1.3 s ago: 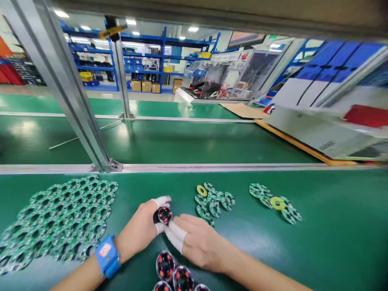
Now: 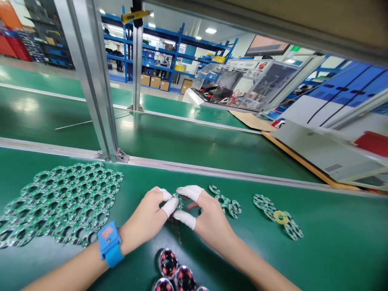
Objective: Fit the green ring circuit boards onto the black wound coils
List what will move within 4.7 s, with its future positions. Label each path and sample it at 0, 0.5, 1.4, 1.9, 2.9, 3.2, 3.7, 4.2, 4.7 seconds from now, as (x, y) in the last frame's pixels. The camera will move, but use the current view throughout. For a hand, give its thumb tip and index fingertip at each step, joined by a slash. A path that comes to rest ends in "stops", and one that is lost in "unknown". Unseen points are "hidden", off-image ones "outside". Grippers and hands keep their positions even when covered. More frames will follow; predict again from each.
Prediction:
green ring circuit board: (178, 201) (180, 205) (174, 208) stops
left hand: (176, 198)/(170, 215) (173, 222)/(167, 211) (175, 219)/(166, 211) (174, 222)/(165, 212) (178, 217)/(166, 213) (177, 219)/(166, 215) (174, 221)/(165, 214) (179, 226)/(166, 212) (176, 220)/(169, 215)
right hand: (176, 211)/(174, 193) (181, 215)/(173, 202) (177, 214)/(170, 202) (175, 217)/(169, 206) (175, 218)/(171, 211) (175, 220)/(172, 212) (179, 220)/(175, 217) (179, 220)/(172, 199) (177, 220)/(171, 207)

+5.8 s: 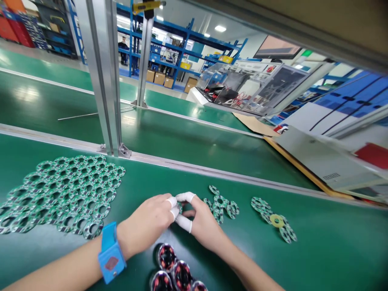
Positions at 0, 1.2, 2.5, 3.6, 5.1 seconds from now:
black wound coil: hidden hidden (171, 152) (181, 206) (92, 128)
green ring circuit board: (179, 207) (181, 207) (172, 149) (181, 203) (93, 124)
black wound coil: (166, 256) (166, 256) (166, 256) (166, 256) (168, 202)
left hand: (169, 214)/(173, 219) (175, 229)/(174, 224) (175, 154)/(171, 154) (186, 211)/(182, 204) (166, 218)/(169, 187)
right hand: (177, 217)/(175, 204) (179, 219)/(172, 203) (183, 217)/(177, 212) (190, 195)/(186, 199) (170, 216)/(170, 196)

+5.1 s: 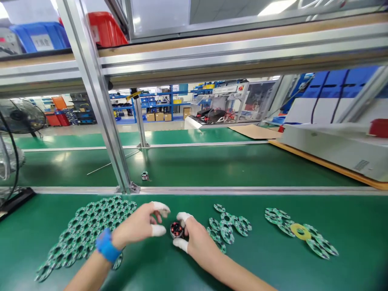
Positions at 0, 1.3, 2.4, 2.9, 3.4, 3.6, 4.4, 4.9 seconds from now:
green ring circuit board: hidden (182, 219) (175, 222) stops
left hand: (171, 241)/(171, 212) (173, 215)/(173, 222) (184, 240)/(172, 231) (184, 237)/(172, 232) (184, 236)/(173, 233) stops
right hand: (180, 243)/(176, 222) (194, 224)/(177, 202) (181, 233)/(174, 224) (180, 234)/(174, 225) (180, 236)/(173, 224) (180, 236)/(176, 225) (180, 237)/(179, 235) (177, 237)/(173, 231)

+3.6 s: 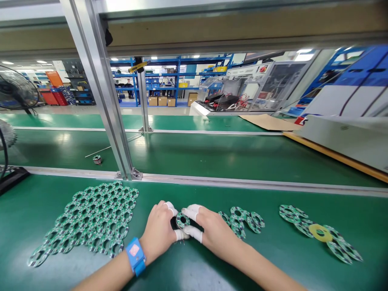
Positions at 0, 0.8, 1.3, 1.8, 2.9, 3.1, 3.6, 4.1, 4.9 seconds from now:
black wound coil: (178, 222) (178, 221) (179, 220) (185, 225) (172, 225) (172, 224) (168, 223) (159, 163) (136, 172)
green ring circuit board: (182, 220) (184, 218) (183, 217) (186, 222) (176, 222) (174, 221) (172, 221) (160, 160) (136, 168)
black wound coil: hidden hidden hidden hidden hidden hidden hidden (191, 254) (183, 222)
left hand: (191, 228)/(178, 224) (190, 228)/(178, 224) (190, 229)/(179, 225) (174, 228)/(186, 226) (189, 233)/(188, 216) (190, 234)/(186, 221) (187, 241)/(184, 209) (169, 162)/(167, 160) (188, 240)/(185, 201)
right hand: (186, 228)/(181, 216) (186, 229)/(186, 227) (183, 230)/(179, 222) (191, 230)/(182, 210) (193, 224)/(193, 224) (186, 221)/(186, 215) (204, 269)/(200, 269) (202, 276)/(179, 255) (182, 233)/(176, 216)

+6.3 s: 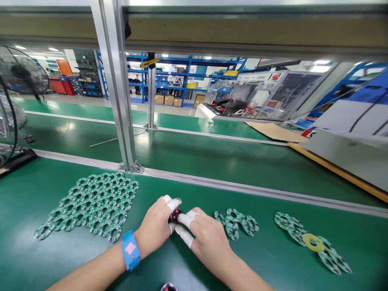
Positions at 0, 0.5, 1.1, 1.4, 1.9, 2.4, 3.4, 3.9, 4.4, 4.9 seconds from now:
black wound coil: (175, 215) (175, 213) (177, 214) (175, 211) (173, 207) (173, 209) (174, 208) (175, 219) (180, 220) (181, 222)
left hand: (167, 219)/(181, 203) (169, 214)/(181, 207) (171, 212)/(182, 208) (170, 210)/(180, 205) (169, 211)/(177, 201) (167, 209)/(179, 204) (174, 216)/(177, 201) (169, 224)/(177, 220) (177, 232)/(183, 210) (177, 205)/(178, 203)
right hand: (179, 224)/(179, 222) (181, 219)/(179, 223) (183, 220)/(182, 228) (183, 220)/(178, 223) (186, 219)/(183, 229) (184, 219)/(182, 223) (185, 219)/(182, 226) (186, 223)/(184, 233) (211, 208)/(201, 207) (230, 214)/(213, 213)

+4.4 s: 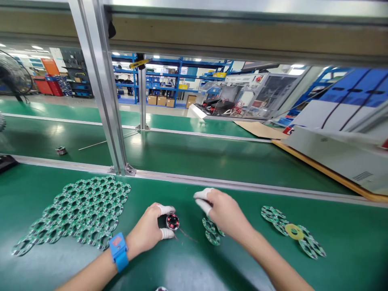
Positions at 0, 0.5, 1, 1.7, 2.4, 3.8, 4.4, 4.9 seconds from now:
green ring circuit board: hidden hidden (191, 204) (184, 209) (173, 220) (173, 221) (177, 220) (174, 222)
left hand: (169, 233)/(175, 210) (168, 206)/(170, 203) (176, 236)/(169, 217) (182, 238)/(168, 220) (179, 230)/(166, 224) (178, 232)/(168, 224) (168, 230)/(174, 236) (174, 238)/(178, 222)
right hand: (201, 206)/(192, 207) (220, 211)/(204, 211) (191, 202)/(189, 197) (181, 214)/(179, 206) (172, 226)/(171, 213) (177, 225)/(171, 206) (179, 230)/(168, 214) (193, 250)/(185, 260)

